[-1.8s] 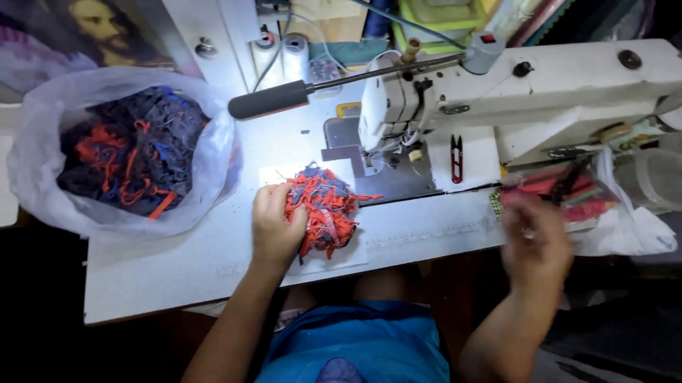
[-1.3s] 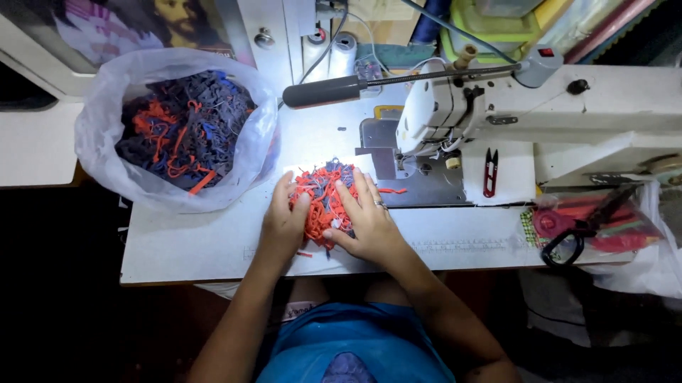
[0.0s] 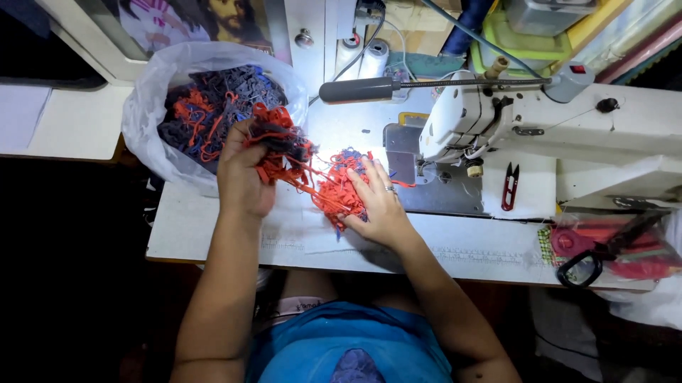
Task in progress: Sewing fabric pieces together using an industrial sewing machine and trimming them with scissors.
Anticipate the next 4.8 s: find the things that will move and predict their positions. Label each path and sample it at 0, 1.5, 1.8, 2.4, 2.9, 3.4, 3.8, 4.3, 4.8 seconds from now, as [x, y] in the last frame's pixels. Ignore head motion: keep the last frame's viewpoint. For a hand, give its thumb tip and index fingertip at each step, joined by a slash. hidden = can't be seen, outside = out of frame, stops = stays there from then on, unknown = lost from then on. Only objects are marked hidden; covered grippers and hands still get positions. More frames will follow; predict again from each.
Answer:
pile of red and navy fabric scraps: [346, 189] [346, 192] [346, 192] [375, 221] [396, 223] [415, 223] stops
white fabric square: [344, 207] [344, 207] [344, 207] [376, 230] [394, 231] [408, 229] stops
handful of red and navy fabric strips: [277, 144] [222, 110] [214, 112] [216, 122] stops
left hand: [274, 143]/[259, 128] [216, 120]/[220, 87] [255, 131]/[246, 101] [333, 217]/[303, 181] [360, 188]/[342, 154] [320, 243]/[315, 194] [314, 230]/[298, 180] [380, 173]/[366, 129] [397, 151]/[396, 118]
right hand: [336, 219]/[347, 172] [368, 190]/[363, 182] [347, 202]/[349, 177] [374, 234]/[381, 209] [402, 236]/[408, 213] [423, 236]/[435, 206] [378, 344]/[360, 329] [338, 284]/[326, 286] [337, 284]/[322, 286]

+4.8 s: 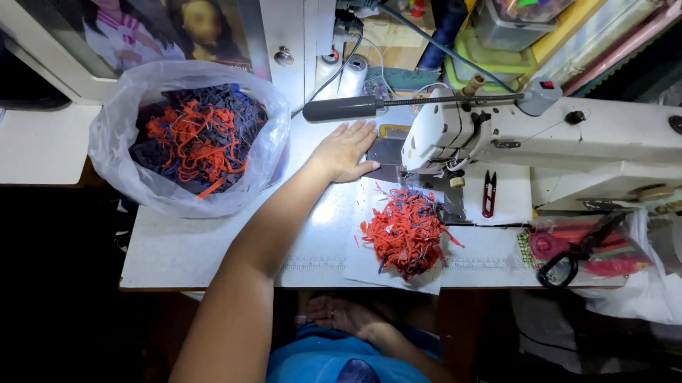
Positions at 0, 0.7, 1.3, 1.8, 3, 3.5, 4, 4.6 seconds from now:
pile of red and navy fabric scraps: [407, 232] [407, 232] [407, 232] [399, 233] [336, 218] stops
white fabric square: [397, 237] [397, 237] [397, 237] [393, 240] [336, 234] stops
tiny dark fabric snippet: [344, 146] [344, 146] [344, 146] [344, 146] [344, 146] [344, 146] [344, 146] [440, 260]
left hand: [379, 163]/[377, 130] [344, 316]/[334, 270] [387, 320]/[393, 293] [360, 198]/[361, 179] [304, 167]/[311, 151] [306, 161]/[311, 143] [303, 162]/[309, 144] [317, 167]/[323, 153]
right hand: [325, 299]/[309, 302] [316, 293]/[295, 293] [379, 271]/[348, 269] [407, 236]/[418, 211] unknown

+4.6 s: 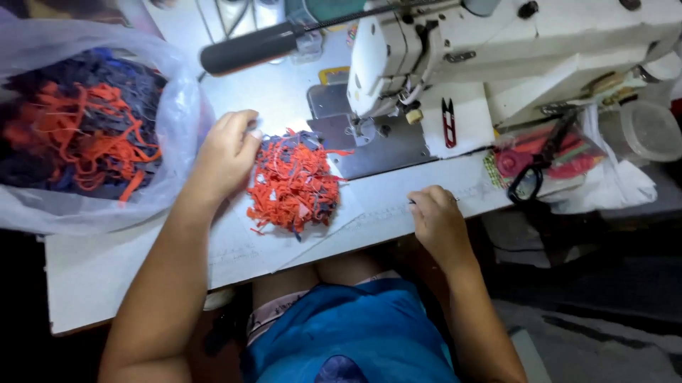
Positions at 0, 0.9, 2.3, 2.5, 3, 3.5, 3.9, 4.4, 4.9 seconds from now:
left hand: [255, 132]/[258, 114] [276, 168]/[268, 162] [254, 164]/[261, 129] [272, 161]/[271, 129] [263, 171]/[265, 170] [264, 153]/[265, 127] [267, 149]/[272, 130] [251, 150]/[260, 139] [262, 150]/[271, 127]
right hand: [413, 205]/[411, 197] [295, 161]/[286, 136] [303, 151]/[292, 132] [297, 156]/[287, 143] [298, 141]/[286, 136] [305, 135]/[300, 126] [302, 143]/[295, 131] [307, 128]/[297, 121] [296, 139]/[284, 131]

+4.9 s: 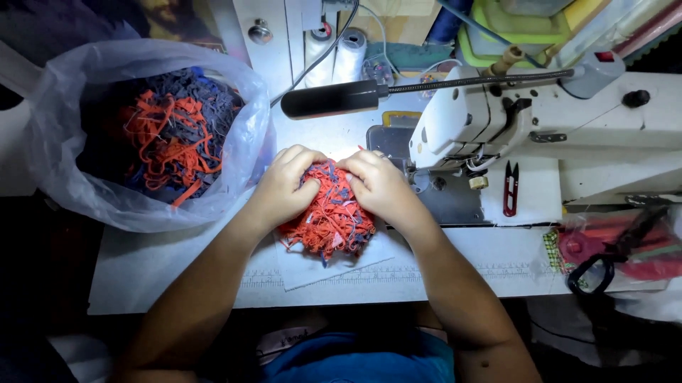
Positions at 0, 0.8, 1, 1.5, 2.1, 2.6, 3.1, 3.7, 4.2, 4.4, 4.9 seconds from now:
left hand: [312, 181]/[326, 161] [322, 181]/[327, 168] [328, 182]/[331, 170] [331, 184]/[333, 167] [324, 175]/[328, 156] [302, 194]/[308, 177] [301, 191]/[304, 168] [315, 191]/[314, 166] [317, 222]/[311, 198] [324, 250]/[317, 228] [302, 235]/[304, 228]
right hand: [347, 176]/[337, 166] [346, 178]/[342, 172] [352, 182]/[343, 174] [349, 181]/[344, 169] [364, 168]/[351, 162] [357, 188]/[343, 177] [372, 188]/[356, 169] [374, 181]/[363, 173] [351, 217]/[344, 198] [356, 221]/[347, 211] [353, 218]/[343, 205]

